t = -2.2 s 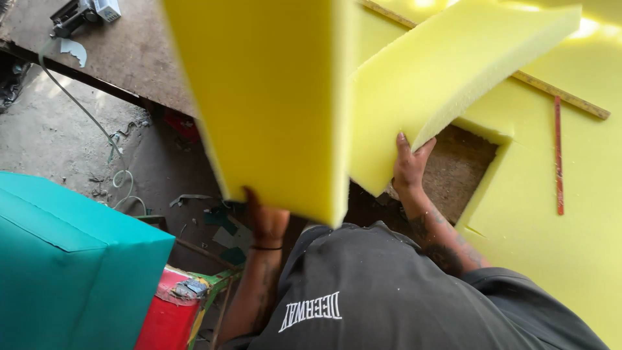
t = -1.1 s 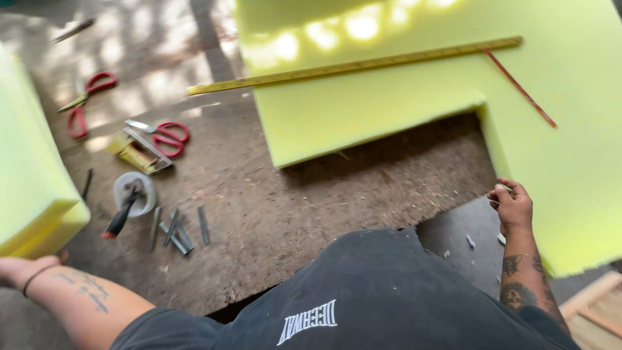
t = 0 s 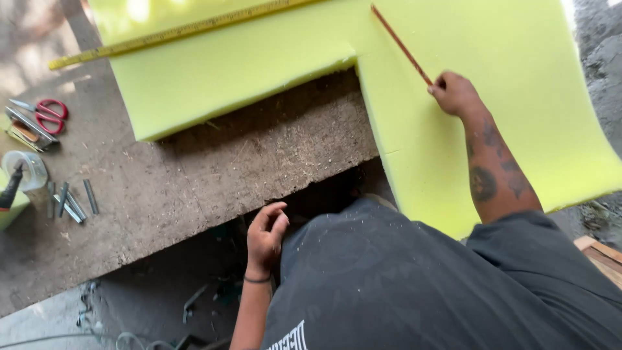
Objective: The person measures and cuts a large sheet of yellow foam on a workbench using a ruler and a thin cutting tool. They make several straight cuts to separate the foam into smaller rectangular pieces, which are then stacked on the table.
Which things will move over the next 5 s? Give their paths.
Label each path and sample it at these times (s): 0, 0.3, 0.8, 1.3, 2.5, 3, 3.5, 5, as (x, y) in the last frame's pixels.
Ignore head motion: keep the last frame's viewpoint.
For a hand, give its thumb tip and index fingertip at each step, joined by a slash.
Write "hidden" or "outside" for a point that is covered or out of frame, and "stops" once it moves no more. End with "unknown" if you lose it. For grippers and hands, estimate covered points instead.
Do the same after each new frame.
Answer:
thin red hacksaw blade: (402, 47) (472, 133) (531, 156) (440, 65) (422, 37) outside hidden hidden
square yellow foam piece: hidden hidden hidden hidden (482, 111) (482, 111) (495, 107) (503, 115)
left hand: (284, 219)/(282, 207) outside outside (416, 137)/(408, 139) (401, 74)/(372, 41) (402, 74)/(372, 43) (385, 88)/(366, 90) (409, 80)/(378, 100)
right hand: (428, 92)/(436, 90) (488, 180)/(494, 184) (535, 217)/(542, 217) (498, 63)/(498, 60) (462, 19)/(464, 21) outside unknown

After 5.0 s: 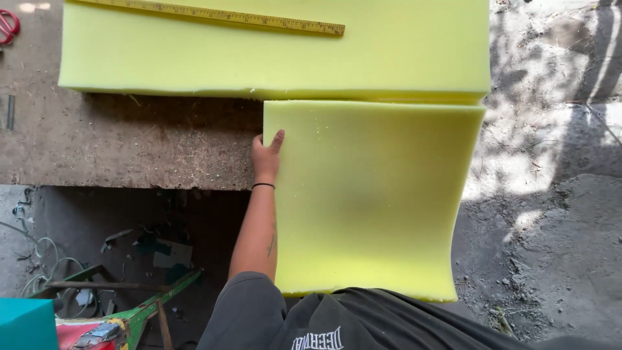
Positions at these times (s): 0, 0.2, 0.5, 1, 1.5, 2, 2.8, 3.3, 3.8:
thin red hacksaw blade: hidden (572, 162) (452, 94) (261, 77) (272, 88) (272, 25) (281, 50) (311, 81) (313, 70)
long yellow ruler: (204, 14) (204, 14) (204, 14) (204, 14) (204, 14) (204, 14) (264, 75) (312, 38) (318, 50)
square yellow foam piece: (367, 199) (346, 212) (353, 223) (213, 267) outside outside outside (153, 48) (149, 51)
left hand: (283, 131)/(268, 136) (275, 162)/(269, 169) (286, 187)/(275, 175) (147, 288)/(143, 271) outside outside outside (83, 136)/(106, 149) (78, 114)/(78, 93)

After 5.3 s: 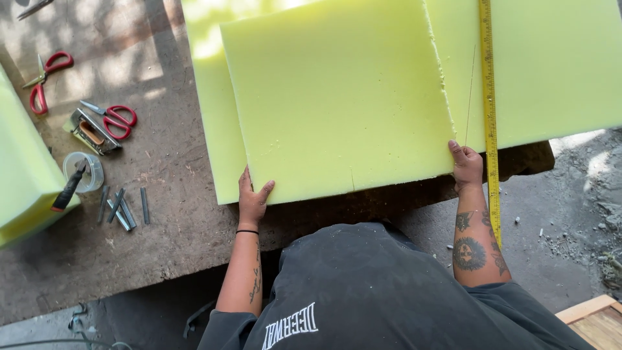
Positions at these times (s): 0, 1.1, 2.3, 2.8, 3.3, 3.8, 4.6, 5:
thin red hacksaw blade: (470, 97) (309, 44) outside outside outside outside outside (275, 17)
left hand: (274, 182)/(248, 164) (267, 90)/(254, 72) (274, 67)/(260, 50) (274, 54)/(262, 38) (274, 53)/(262, 36) stops
right hand: (453, 141)/(458, 159) (318, 102)/(323, 87) (282, 50)/(282, 28) (283, 45)/(281, 25) (286, 48)/(284, 29) (284, 40)/(281, 18) (288, 47)/(284, 27) (294, 68)/(291, 48)

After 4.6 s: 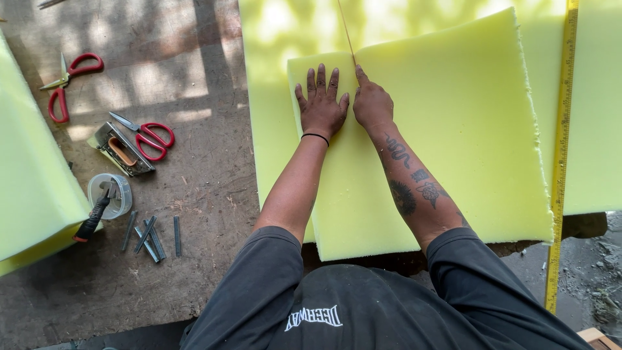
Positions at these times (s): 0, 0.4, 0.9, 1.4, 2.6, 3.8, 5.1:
thin red hacksaw blade: (347, 32) (353, 57) (361, 93) (370, 140) (510, 269) (416, 21) (420, 50)
left hand: (347, 94)/(335, 70) (346, 96)/(335, 70) (345, 97)/(335, 71) (346, 98)/(335, 73) (348, 99)/(337, 73) (423, 109)/(404, 83) (424, 109)/(404, 82)
right hand: (360, 90)/(358, 66) (365, 114)/(363, 91) (370, 145)/(367, 121) (378, 190)/(376, 166) (483, 326)/(499, 312) (422, 83)/(421, 61) (428, 106)/(427, 85)

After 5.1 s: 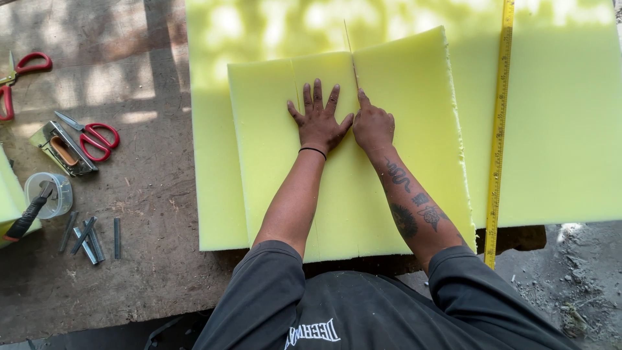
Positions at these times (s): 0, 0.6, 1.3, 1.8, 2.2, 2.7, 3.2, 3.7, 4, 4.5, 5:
thin red hacksaw blade: (352, 58) (367, 134) (386, 277) (447, 227) (402, 60) (393, 23) (401, 58) (411, 137) (416, 180) (434, 299) (440, 127)
left hand: (353, 115)/(337, 89) (353, 115)/(338, 85) (355, 114)/(341, 84) (354, 118)/(340, 92) (403, 113)/(390, 89) (404, 110)/(391, 87) (399, 108)/(391, 88) (400, 111)/(392, 86) (400, 111)/(393, 86) (398, 109)/(391, 85) (350, 109)/(344, 92)
right hand: (361, 112)/(361, 93) (374, 181)/(372, 160) (386, 310)/(389, 292) (429, 289)/(438, 274) (404, 114)/(406, 95) (398, 74)/(397, 55) (407, 113)/(406, 95) (416, 184)/(416, 162) (423, 229)/(424, 208) outside/(441, 330) (431, 194)/(441, 172)

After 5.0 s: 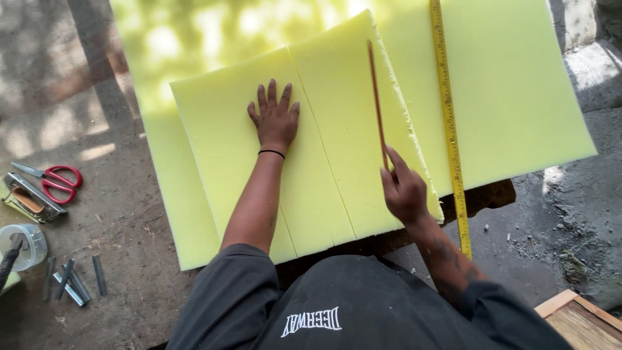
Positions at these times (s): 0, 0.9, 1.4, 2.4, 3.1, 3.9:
thin red hacksaw blade: (377, 105) (309, 106) (379, 277) (315, 3) (383, 189) (290, 122)
left hand: (297, 104)/(289, 88) (297, 101)/(290, 84) (299, 99)/(291, 78) (343, 103)/(331, 81) (342, 105)/(332, 79) (242, 148)/(232, 129)
right hand: (383, 170)/(387, 148) (327, 156)/(325, 141) (393, 320)/(392, 299) (332, 50)/(330, 35) (394, 236)/(393, 214) (306, 179)/(306, 157)

